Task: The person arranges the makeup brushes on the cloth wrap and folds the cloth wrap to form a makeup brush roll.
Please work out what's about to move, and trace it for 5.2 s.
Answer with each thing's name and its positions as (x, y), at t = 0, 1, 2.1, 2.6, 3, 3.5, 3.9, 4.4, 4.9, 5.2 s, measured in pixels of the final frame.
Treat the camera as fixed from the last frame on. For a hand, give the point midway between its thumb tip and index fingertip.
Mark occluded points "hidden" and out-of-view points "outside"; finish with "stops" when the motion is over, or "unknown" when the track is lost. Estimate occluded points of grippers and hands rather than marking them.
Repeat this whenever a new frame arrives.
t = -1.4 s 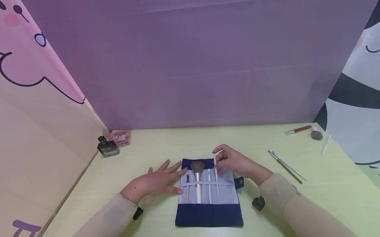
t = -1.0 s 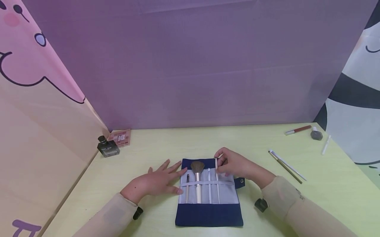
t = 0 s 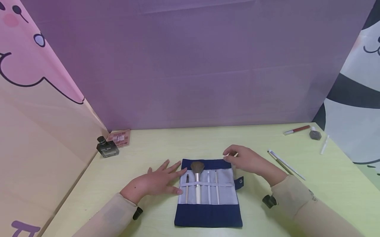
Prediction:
thin gold makeup brush: (284, 168) (284, 168) (282, 167) (279, 166) (274, 163) (257, 154) (236, 153) (225, 159) (223, 165) (222, 172)
right hand: (217, 157) (263, 148) (263, 156) (260, 156) (255, 152) (242, 141) (229, 139) (219, 146) (217, 152) (215, 156)

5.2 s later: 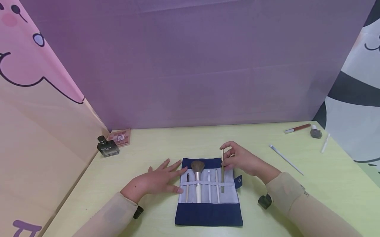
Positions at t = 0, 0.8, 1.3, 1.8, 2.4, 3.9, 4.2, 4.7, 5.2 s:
thin gold makeup brush: (223, 171) (224, 189) stops
thin lavender makeup brush: (286, 159) (286, 159) (286, 159) (286, 159) (286, 159) (281, 161) (273, 157) (257, 148) (232, 152)
right hand: (215, 155) (215, 175) (219, 164) (246, 139) (268, 139) (266, 152) (258, 148) (243, 137) (224, 138)

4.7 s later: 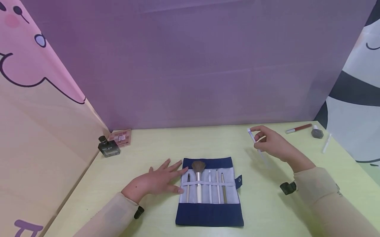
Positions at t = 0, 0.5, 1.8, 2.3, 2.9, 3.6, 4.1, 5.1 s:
navy cloth brush wrap: (209, 190) (209, 190) (209, 190) (209, 190) (209, 190) (210, 190) (210, 176) (214, 164)
thin pale pink makeup brush: (218, 188) (218, 188) (218, 188) (218, 188) (218, 188) (218, 188) (217, 170) (217, 157)
thin gold makeup brush: (224, 189) (224, 189) (224, 189) (224, 189) (224, 189) (224, 189) (220, 164) (220, 155)
thin lavender makeup brush: (258, 148) (233, 152) (231, 177) (231, 188) (231, 188) (231, 188) (228, 175) (222, 151)
right hand: (244, 137) (225, 139) (221, 163) (221, 174) (220, 166) (222, 164) (214, 162) (210, 187)

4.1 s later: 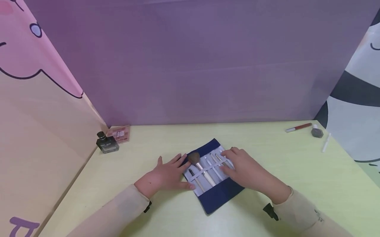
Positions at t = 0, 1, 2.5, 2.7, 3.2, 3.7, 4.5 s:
navy cloth brush wrap: (211, 174) (215, 162) (211, 164) stops
thin pale pink makeup brush: (218, 168) (218, 155) (210, 155) (210, 155) (210, 155) (211, 160) hidden
thin gold makeup brush: (221, 163) (221, 153) (210, 151) (210, 151) (210, 152) (211, 158) (211, 158)
thin lavender makeup brush: (229, 173) (223, 149) (210, 147) (210, 147) (210, 148) (211, 153) (211, 154)
left hand: (187, 172) (189, 175) (191, 183) (192, 183) (193, 182) (191, 180) (189, 165)
right hand: (215, 161) (211, 185) (225, 174) (224, 174) (224, 173) (224, 176) (223, 165)

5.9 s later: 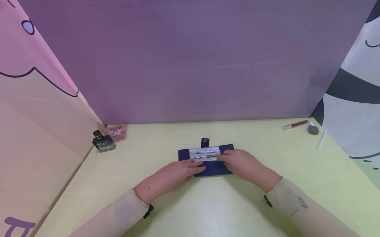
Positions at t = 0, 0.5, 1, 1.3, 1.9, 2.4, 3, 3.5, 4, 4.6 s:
thin gold makeup brush: (208, 157) (208, 156) (208, 160) (207, 165) hidden hidden hidden hidden hidden hidden
thin lavender makeup brush: (208, 152) (208, 152) (207, 155) (207, 160) hidden hidden hidden hidden hidden hidden
left hand: (192, 172) (192, 173) (191, 176) (191, 175) (188, 162) (183, 161) (183, 158) (186, 158) (191, 164) (191, 161)
right hand: (216, 162) (217, 168) (219, 169) (219, 170) (217, 162) (215, 158) (215, 158) (208, 157) (201, 150) (200, 154)

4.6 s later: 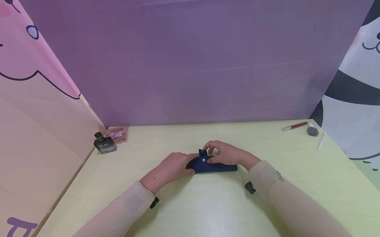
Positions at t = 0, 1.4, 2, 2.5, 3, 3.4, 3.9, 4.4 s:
right hand: (199, 155) (203, 161) (203, 161) (203, 163) (204, 165) stops

